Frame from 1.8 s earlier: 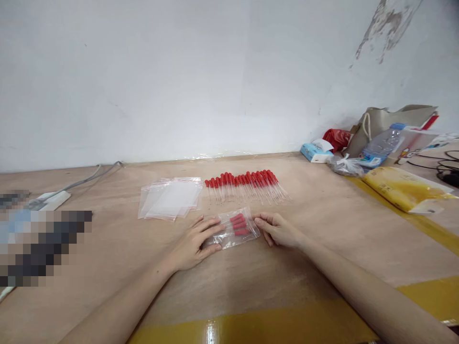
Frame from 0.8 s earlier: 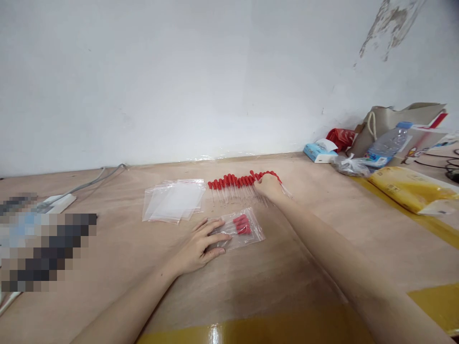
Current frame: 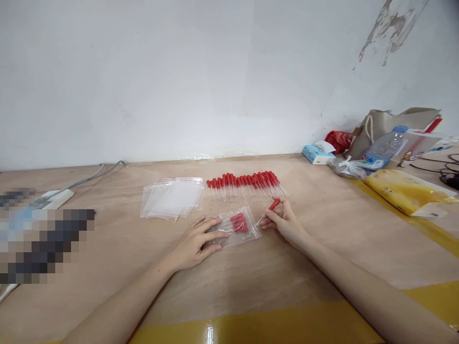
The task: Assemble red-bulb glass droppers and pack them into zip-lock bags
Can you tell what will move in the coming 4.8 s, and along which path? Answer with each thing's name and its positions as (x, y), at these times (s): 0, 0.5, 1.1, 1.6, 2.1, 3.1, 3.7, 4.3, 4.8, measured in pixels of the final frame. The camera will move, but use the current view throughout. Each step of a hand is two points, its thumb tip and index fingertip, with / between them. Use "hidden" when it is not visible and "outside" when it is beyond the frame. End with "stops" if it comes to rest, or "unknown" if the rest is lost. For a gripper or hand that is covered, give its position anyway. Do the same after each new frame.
clear zip-lock bag with droppers: (233, 228) (232, 228) (233, 230) (233, 228) (233, 229) (264, 193) (300, 191) stops
red-bulb glass dropper: (267, 213) (261, 218) (246, 228) (240, 234) (236, 237) (267, 205) hidden hidden hidden
left hand: (220, 247)/(229, 236) (219, 245)/(228, 233) (221, 246)/(227, 227) (220, 245)/(227, 227) (220, 247)/(227, 227) (191, 212)/(192, 203) (175, 208)/(176, 204) (178, 209)/(176, 204) (171, 201)/(172, 193)
right hand: (266, 209)/(273, 200) (264, 214)/(268, 210) (255, 224)/(255, 225) (252, 223)/(258, 226) (253, 220)/(259, 225) (284, 185)/(282, 185) (305, 191)/(309, 191) (276, 182)/(277, 182) (277, 179)/(278, 184)

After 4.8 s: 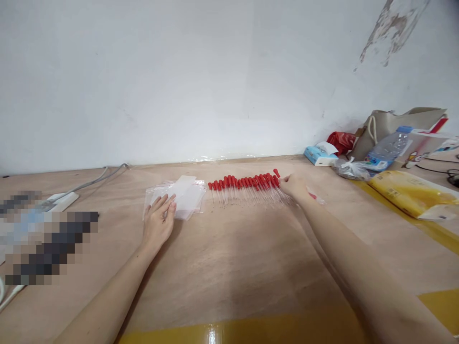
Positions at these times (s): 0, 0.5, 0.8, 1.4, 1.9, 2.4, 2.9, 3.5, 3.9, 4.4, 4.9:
clear zip-lock bag: (182, 197) (252, 250) (240, 257) (227, 254) (231, 241) (228, 238) (233, 238) (233, 237) (236, 234) (239, 233) (239, 232)
red-bulb glass dropper: (280, 182) (272, 205) (271, 208) (271, 210) (265, 216) (250, 236) (249, 238) (241, 243) stops
left hand: (173, 204)/(174, 196) (216, 238)/(232, 229) (237, 268)/(246, 265) (223, 251)/(228, 231) (229, 260)/(238, 251) (232, 256)/(240, 237) (225, 254)/(234, 236) (226, 253)/(234, 239) (224, 246)/(234, 235) stops
right hand: (279, 181)/(279, 186) (269, 201)/(268, 202) (272, 201)/(273, 196) (277, 202)/(283, 199) (270, 208)/(274, 206) (262, 236)/(259, 231) (258, 225)/(259, 226) (253, 235)/(251, 238) (257, 226)/(258, 224) (266, 182)/(266, 183) (262, 171)/(264, 174)

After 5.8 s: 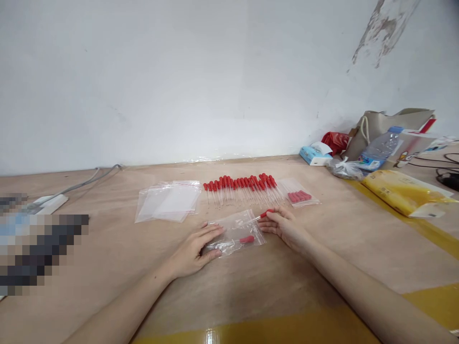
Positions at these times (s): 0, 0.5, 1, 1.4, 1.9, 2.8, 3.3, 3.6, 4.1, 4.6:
red-bulb glass dropper: (256, 219) (238, 237) stops
red-bulb glass dropper: hidden hidden (270, 186) (269, 182) (265, 212) (237, 235) stops
red-bulb glass dropper: hidden hidden hidden hidden hidden hidden (260, 186) (257, 183) (273, 210) (251, 220)
left hand: (220, 252)/(227, 230) (220, 253)/(227, 234) (220, 252)/(221, 244) (220, 253)/(227, 236) (219, 251)/(224, 234) (220, 251)/(225, 232) (220, 252)/(226, 235) (220, 252)/(226, 235) (220, 251)/(225, 229) (219, 250)/(224, 225)
right hand: (265, 212)/(269, 214) (259, 231)/(249, 232) (264, 184)/(268, 179) (268, 180)/(275, 169) (266, 207)/(273, 204) (260, 218)/(257, 217) (256, 184)/(255, 181) (258, 180)/(259, 173) (273, 206)/(281, 198) (263, 215)/(264, 213)

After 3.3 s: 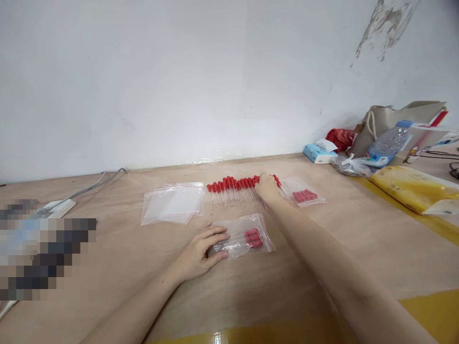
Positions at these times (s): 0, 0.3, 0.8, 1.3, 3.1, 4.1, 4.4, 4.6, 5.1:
red-bulb glass dropper: (264, 186) (261, 183) (279, 210) (257, 221) (239, 230) (239, 230) (239, 230) (239, 230) (243, 233)
red-bulb glass dropper: hidden hidden hidden hidden (272, 189) (257, 221) (248, 225) (240, 227) (243, 228)
left hand: (226, 254)/(231, 237) (226, 254)/(231, 237) (225, 253)/(230, 231) (225, 252)/(228, 226) (226, 253)/(235, 235) (226, 253)/(234, 234) (226, 253)/(234, 233) (227, 254)/(234, 233) (225, 250)/(231, 229)
right hand: (260, 184)/(259, 181) (262, 180)/(263, 173) (278, 206)/(287, 198) (269, 215)/(269, 214) (269, 190)/(273, 174) (266, 218)/(266, 214) (263, 223)/(263, 216) (263, 226)/(256, 212) (257, 221)/(261, 225)

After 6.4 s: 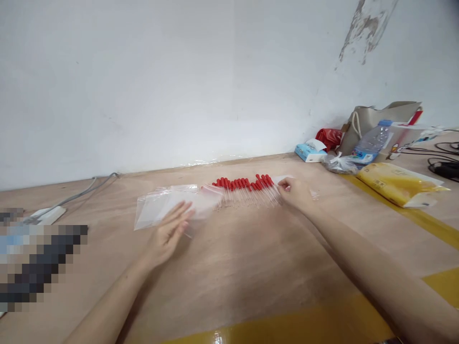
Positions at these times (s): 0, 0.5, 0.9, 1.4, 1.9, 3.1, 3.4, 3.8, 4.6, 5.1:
clear zip-lock bag: (198, 208) (236, 239) (241, 241) stops
red-bulb glass dropper: hidden (272, 187) (267, 180) (266, 212) (252, 232) (238, 244) stops
red-bulb glass dropper: hidden hidden hidden hidden hidden (268, 188) (267, 188) (274, 206) (272, 216) (252, 232)
left hand: (180, 219)/(187, 206) (219, 258)/(227, 242) (217, 253)/(230, 237) (219, 258)/(228, 236) (221, 263)/(226, 235) (221, 262)/(228, 240) (221, 262)/(228, 240) (221, 261)/(229, 241) (221, 261)/(229, 242) (221, 260)/(228, 233)
right hand: (284, 188)/(283, 185) (268, 187)/(271, 187) (265, 183)/(268, 185) (265, 209)/(275, 197) (265, 233)/(268, 227) (260, 186)/(263, 187) (259, 187)/(261, 185) (270, 203)/(278, 186) (274, 209)/(279, 207) (261, 234)/(256, 229)

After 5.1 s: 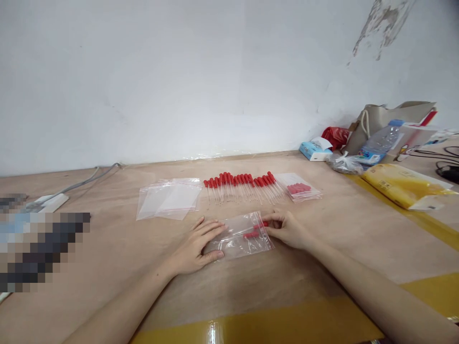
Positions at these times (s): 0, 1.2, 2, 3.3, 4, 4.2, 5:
red-bulb glass dropper: (255, 227) (242, 235) stops
red-bulb glass dropper: (276, 183) (277, 187) (267, 214) (240, 229) stops
red-bulb glass dropper: hidden hidden (277, 186) (279, 186) (273, 205) (271, 209) (244, 225)
right hand: (263, 229)/(258, 225) (276, 183)/(282, 170) (271, 209)/(275, 204) (277, 185)/(279, 179) (272, 202)/(284, 195) (270, 206)/(281, 198) (257, 219)/(255, 213)

